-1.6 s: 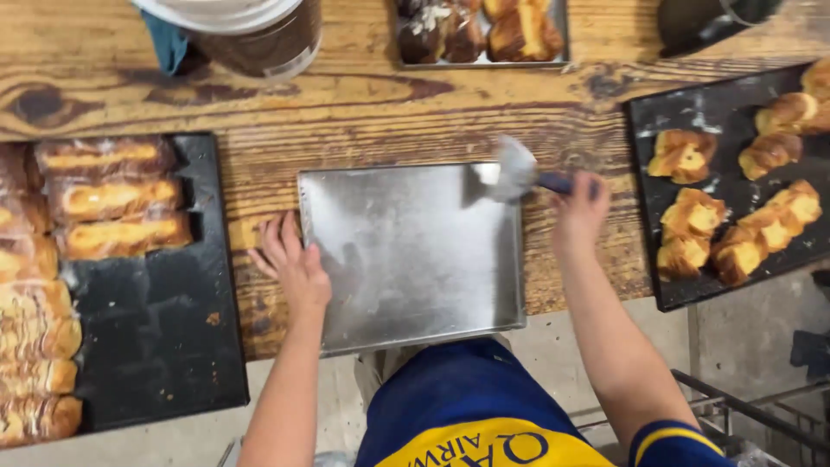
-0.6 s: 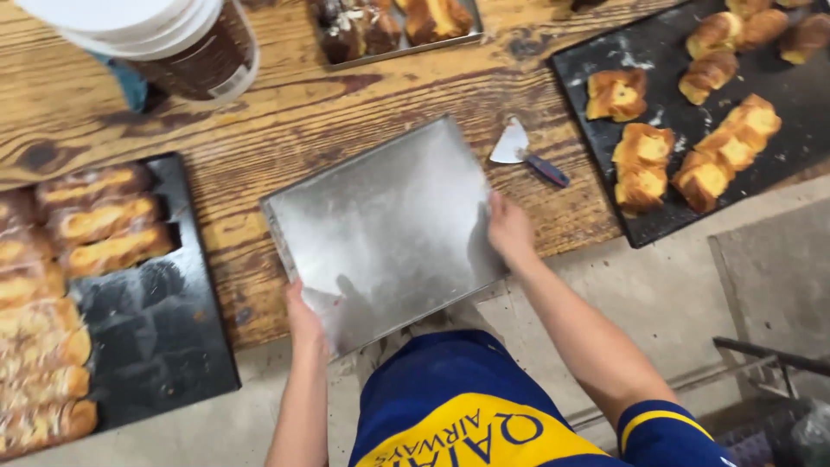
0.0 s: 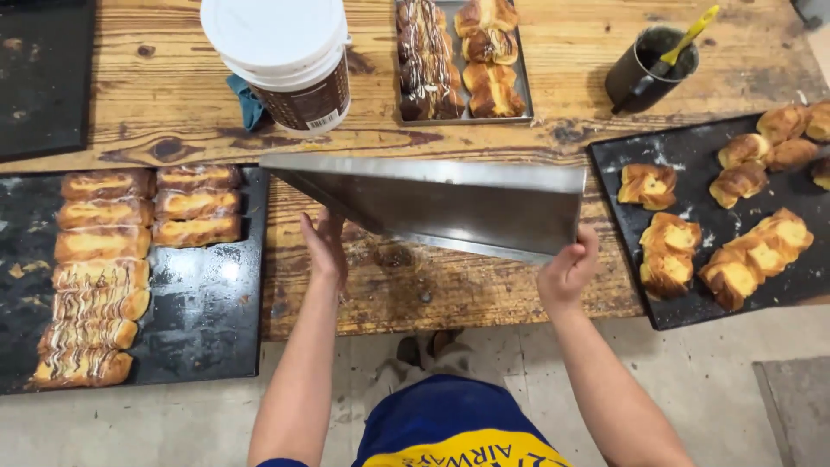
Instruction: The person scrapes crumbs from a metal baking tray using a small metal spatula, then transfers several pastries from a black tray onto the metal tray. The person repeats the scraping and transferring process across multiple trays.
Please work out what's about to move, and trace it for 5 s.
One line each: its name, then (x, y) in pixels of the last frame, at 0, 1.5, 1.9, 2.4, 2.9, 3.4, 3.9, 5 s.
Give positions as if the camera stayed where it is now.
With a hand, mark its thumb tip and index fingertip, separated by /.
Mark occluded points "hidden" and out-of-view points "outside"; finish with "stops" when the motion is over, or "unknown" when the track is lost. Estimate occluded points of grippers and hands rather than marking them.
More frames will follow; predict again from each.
empty silver metal baking tray: (434, 205) (423, 288) (409, 268) (387, 247) (387, 247) (387, 247) (390, 235) (401, 237)
small metal spatula with blue handle: (557, 221) (557, 221) (557, 221) (557, 230) (571, 284) (454, 276) (337, 283) (514, 249)
left hand: (302, 215)/(331, 194) (304, 338)/(349, 325) (304, 361)/(340, 345) (327, 344)/(352, 372) (374, 334)/(386, 342) (299, 305)/(292, 301) (300, 295)/(286, 291) (313, 316)/(295, 307)
right hand: (583, 252)/(564, 233) (531, 248)/(523, 261) (517, 262)/(515, 271) (556, 246)/(575, 235) (560, 295)/(567, 299) (457, 287)/(470, 282) (336, 290)/(357, 284) (511, 268)/(527, 263)

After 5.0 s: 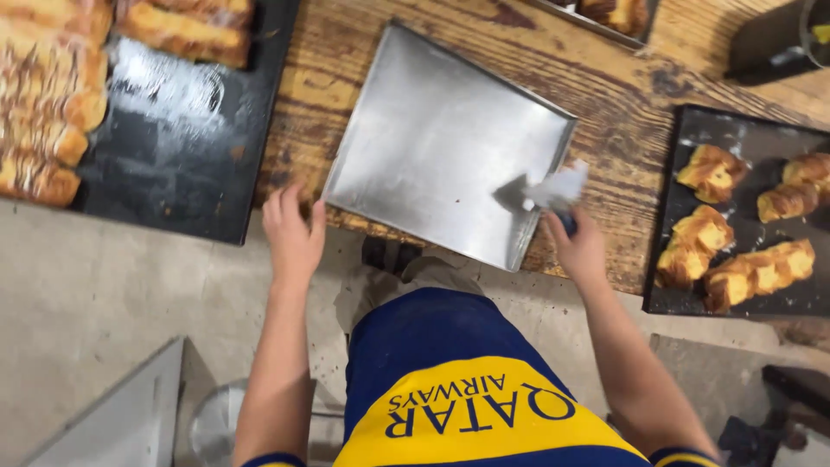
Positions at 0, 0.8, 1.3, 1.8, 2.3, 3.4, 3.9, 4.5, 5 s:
empty silver metal baking tray: (450, 145) (464, 177) (457, 178) (471, 209) (511, 161) (552, 139) (560, 173) (473, 139) (483, 111)
small metal spatula with blue handle: (559, 198) (569, 256) (536, 265) (594, 293) (725, 217) (688, 222) (590, 300) (589, 270) (639, 276)
left hand: (323, 204)/(303, 187) (343, 222)/(338, 227) (345, 228)/(330, 215) (343, 261)/(327, 236) (379, 149)/(366, 137) (594, 174)/(583, 145) (572, 227)/(533, 183) (450, 112)/(422, 25) (400, 37)/(404, 18)
right hand: (547, 217)/(562, 216) (525, 270)/(541, 273) (503, 276)/(525, 280) (534, 296)/(567, 299) (656, 203)/(678, 228) (644, 233)/(647, 239) (580, 311)/(576, 304) (584, 284)/(574, 279) (630, 288)/(607, 295)

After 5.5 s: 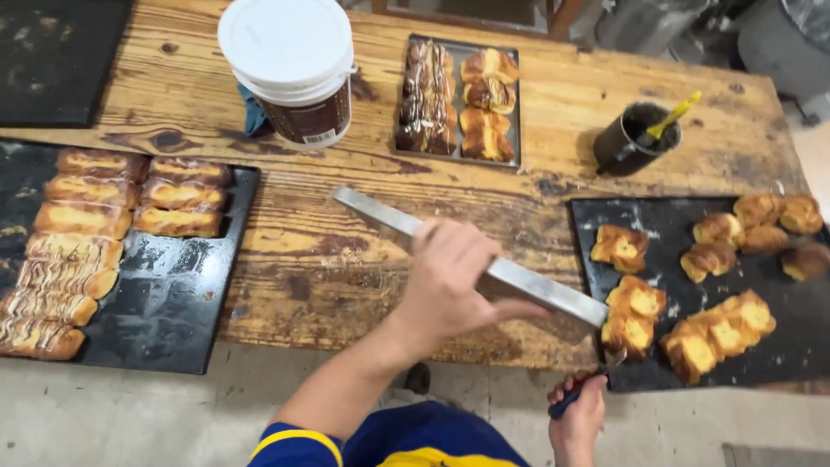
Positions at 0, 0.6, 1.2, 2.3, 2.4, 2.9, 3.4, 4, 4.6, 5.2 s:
empty silver metal baking tray: (469, 259) (390, 341) (366, 320) (389, 308) (388, 311) (391, 305) (386, 303) (386, 305) (387, 306) (377, 307)
small metal spatula with blue handle: (590, 379) (560, 368) (522, 357) (401, 272) (398, 262) (376, 249) (314, 266) (430, 308) (346, 262) (367, 212)
left hand: (542, 318)/(492, 260) (313, 404)/(321, 350) (247, 365)/(285, 337) (303, 364)/(300, 374) (303, 367)/(298, 375) (300, 365)/(305, 372) (296, 367)/(312, 378) (294, 358)/(306, 364) (300, 361)/(310, 368) (265, 382)/(316, 372)
right hand: (603, 373)/(580, 379) (549, 365)/(539, 370) (482, 357)/(507, 367) (397, 279)/(406, 293) (393, 268)/(400, 283) (368, 262)/(379, 277) (309, 270)/(309, 286) (430, 315)/(439, 331) (338, 268)/(364, 264) (363, 230)/(379, 231)

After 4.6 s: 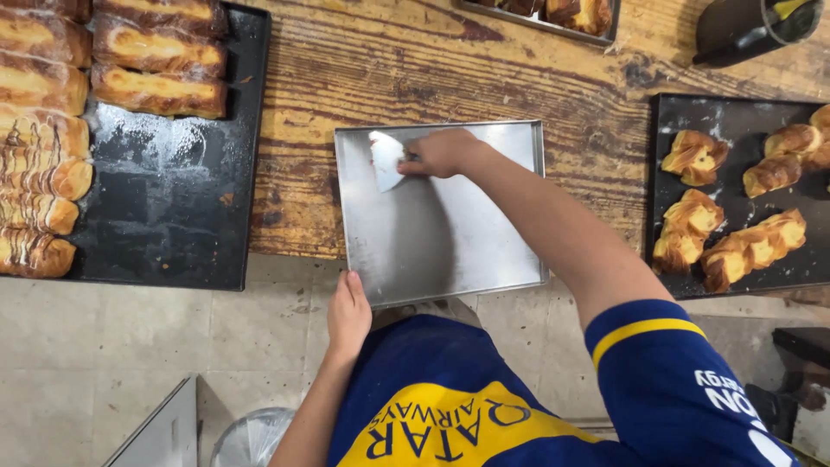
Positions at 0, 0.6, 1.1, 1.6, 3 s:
empty silver metal baking tray: (441, 213) (417, 208) (416, 207) (418, 193) (395, 189)
small metal spatula with blue handle: (398, 160) (438, 98) (559, 231) (532, 145) (553, 246)
left hand: (350, 272)/(353, 275) (306, 289)/(354, 275) (322, 278)/(374, 278) (338, 267)/(388, 279) (296, 419)/(290, 419)
right hand: (393, 169)/(415, 162) (435, 125)/(446, 125) (545, 242)/(552, 251) (528, 166)/(542, 168) (551, 261)/(542, 260)

